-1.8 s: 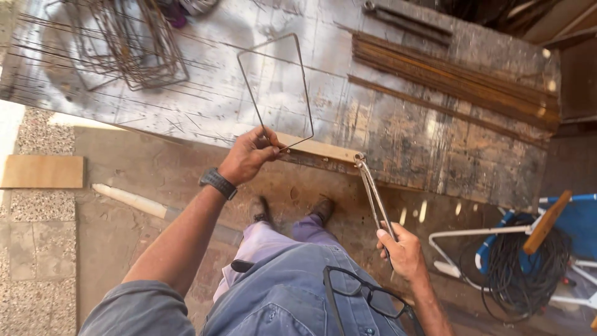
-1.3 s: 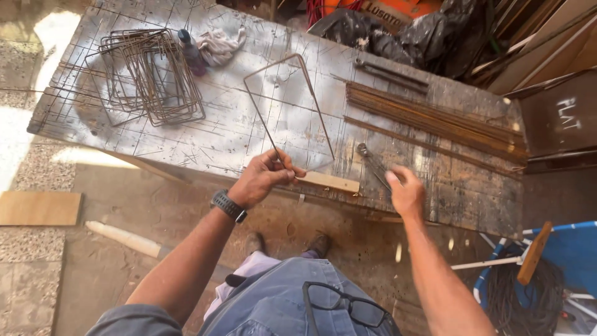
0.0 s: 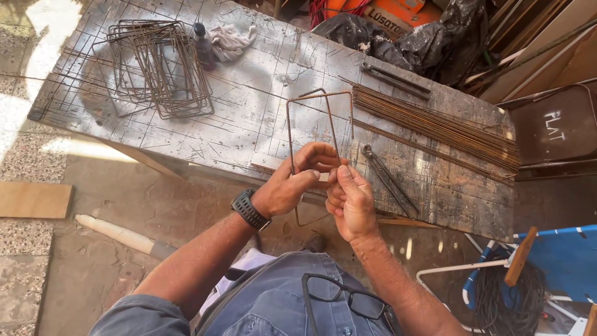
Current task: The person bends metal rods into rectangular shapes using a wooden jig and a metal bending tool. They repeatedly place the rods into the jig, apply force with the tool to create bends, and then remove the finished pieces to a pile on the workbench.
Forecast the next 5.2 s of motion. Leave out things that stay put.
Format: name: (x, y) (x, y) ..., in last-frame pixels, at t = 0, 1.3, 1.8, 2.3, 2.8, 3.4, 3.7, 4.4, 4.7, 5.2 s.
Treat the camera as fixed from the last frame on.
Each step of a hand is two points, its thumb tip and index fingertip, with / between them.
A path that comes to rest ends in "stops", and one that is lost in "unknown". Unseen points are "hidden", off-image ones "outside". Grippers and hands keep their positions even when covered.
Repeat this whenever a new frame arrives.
rectangular bent wire frame: (321, 155) (299, 157) (277, 159) hidden hidden hidden hidden hidden hidden hidden
long steel pincers: (387, 179) (387, 179) (387, 179) (387, 179) (387, 179) (387, 179) (387, 179) (383, 181) (390, 180) (417, 205)
thin rusty steel rod: hidden hidden hidden hidden hidden hidden hidden (419, 162) (428, 157) (390, 142)
left hand: (320, 175)/(339, 154) (301, 184)/(331, 158) (275, 162)/(292, 160) (186, 171)/(193, 179) (165, 88)/(149, 103) (288, 166)/(285, 166) (339, 147)/(341, 141) (344, 135)/(343, 133) (359, 136)/(364, 129) (366, 138)/(372, 136)
right hand: (344, 167)/(330, 179) (333, 171)/(319, 182) (309, 199)/(300, 199) (306, 222)/(301, 221) (341, 247)/(336, 246) (389, 239)/(402, 228) (400, 218)/(414, 200) (404, 222)/(400, 208) (400, 210)/(395, 213) (409, 236)/(408, 243)

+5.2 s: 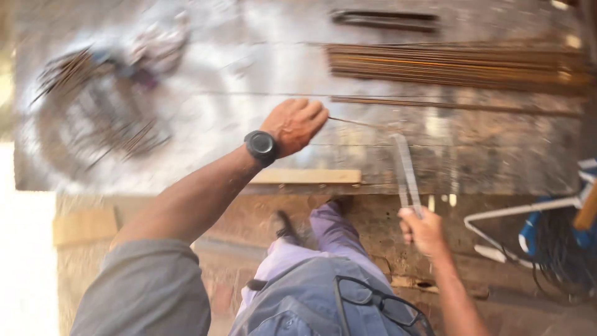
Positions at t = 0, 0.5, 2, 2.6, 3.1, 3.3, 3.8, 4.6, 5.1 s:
long steel pincers: (407, 174) (397, 158) (407, 217) (383, 217) (385, 216) (389, 215) (395, 201) (394, 206) (393, 199)
thin rusty steel rod: (345, 120) (191, 190) (204, 184) (204, 185) (203, 186) (205, 187) (214, 188) (205, 189) (207, 188)
left hand: (314, 123)/(321, 118) (185, 187)/(189, 187) (189, 185)/(177, 190) (184, 186)/(171, 186) (181, 186)/(168, 186) (180, 187)/(166, 184) (209, 183)/(176, 186) (202, 185)/(177, 185) (207, 181)/(180, 186)
right hand: (404, 210)/(404, 217) (422, 176)/(395, 191) (396, 239)/(393, 246) (381, 243)/(375, 251) (387, 250)/(384, 243) (393, 249)/(391, 239) (402, 230)/(405, 232) (416, 223)/(398, 225) (411, 210)/(408, 227)

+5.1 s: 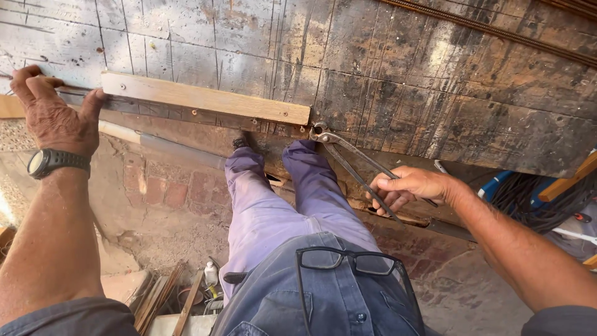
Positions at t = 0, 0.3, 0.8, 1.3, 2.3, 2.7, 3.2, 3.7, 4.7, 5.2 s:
long steel pincers: (359, 168) (359, 167) (345, 171) (300, 189) (272, 190) (317, 200) (343, 222) (350, 177) (320, 183) (275, 186)
thin rusty steel rod: (107, 96) (111, 101) (108, 99) (105, 96) (90, 96) (102, 91) (113, 94) stops
left hand: (105, 86)/(56, 88) (108, 86)/(56, 87) (110, 87)/(55, 87) (107, 88)/(52, 85) (91, 95)/(61, 91) (101, 92)/(72, 88) (112, 93)/(85, 89) (107, 96)/(83, 89) (111, 94)/(85, 90) (111, 92)/(84, 88)
right hand: (379, 184)/(369, 198) (371, 185)/(380, 200) (358, 216)/(358, 213) (278, 229)/(280, 225) (254, 210)/(243, 211) (304, 232)/(303, 241) (344, 248)/(336, 227) (371, 196)/(351, 188) (308, 226)/(310, 225) (244, 210)/(246, 210)

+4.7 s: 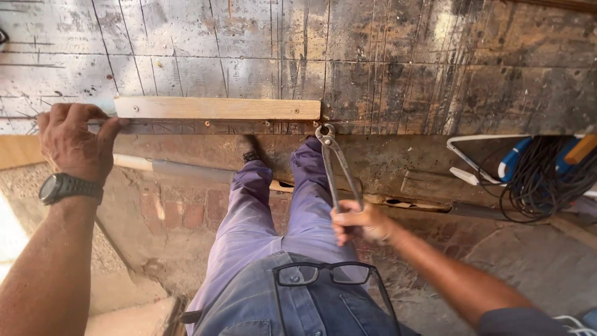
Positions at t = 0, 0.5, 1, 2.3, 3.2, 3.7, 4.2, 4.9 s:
long steel pincers: (340, 175) (297, 184) (272, 176) (269, 83) (371, 93) (380, 83) (392, 85) (374, 152)
thin rusty steel rod: (125, 121) (124, 120) (127, 120) (227, 137) (202, 126) (225, 120) (279, 119) (295, 121)
left hand: (125, 119)/(100, 118) (126, 116)/(99, 117) (123, 117)/(101, 118) (278, 164)/(276, 163) (196, 125)/(208, 128) (204, 122)/(219, 135) (206, 120)/(223, 136) (201, 121)/(220, 137)
right hand: (335, 221)/(336, 219) (269, 213)/(271, 213) (240, 193)/(243, 200) (242, 144)/(252, 137) (381, 133)/(383, 131) (383, 123)/(387, 117) (396, 126)/(405, 129) (397, 160)/(376, 159)

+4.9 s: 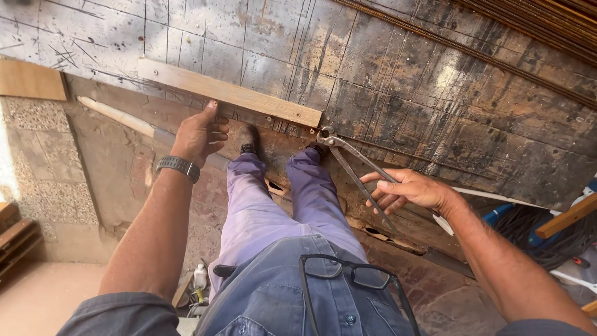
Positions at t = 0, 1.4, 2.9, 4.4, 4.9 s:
long steel pincers: (361, 173) (293, 185) (265, 169) (313, 202) (309, 182)
thin rusty steel rod: (298, 126) (278, 120) (282, 122) (274, 122) (296, 136)
left hand: (215, 102)/(227, 121) (216, 102)/(231, 121) (217, 103)/(236, 124) (218, 110)/(229, 124) (223, 112)/(230, 123)
right hand: (379, 185)/(362, 180) (261, 208)/(263, 210) (236, 175)/(234, 174) (285, 209)/(289, 209) (288, 198)/(296, 198)

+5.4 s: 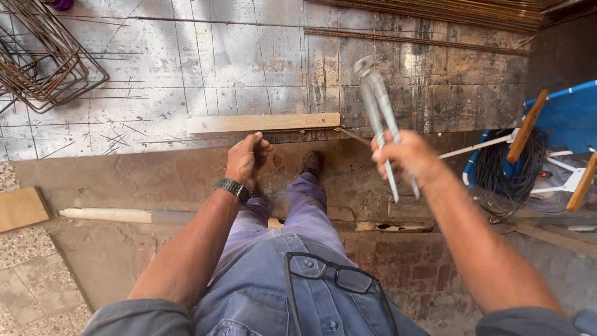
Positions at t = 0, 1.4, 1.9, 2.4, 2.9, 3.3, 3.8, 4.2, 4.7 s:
long steel pincers: (383, 125) (375, 93) (370, 91) (390, 148) (385, 156) (384, 154) (382, 158) (371, 168) (343, 187)
thin rusty steel rod: (312, 129) (327, 130) (332, 131) stops
left hand: (261, 134)/(268, 144) (290, 151)/(299, 175) (300, 150)/(309, 172) (298, 135)/(308, 152) (297, 134)/(311, 153) (299, 132)/(313, 151) (298, 134)/(313, 150) (298, 133)/(313, 148) (302, 132)/(313, 150)
right hand: (376, 157)/(373, 150) (373, 128)/(376, 124) (375, 127)/(381, 122) (408, 163)/(396, 165) (404, 158)/(385, 164) (400, 152)/(389, 167) (410, 174)/(411, 184) (399, 203)/(396, 207) (340, 231)/(338, 232)

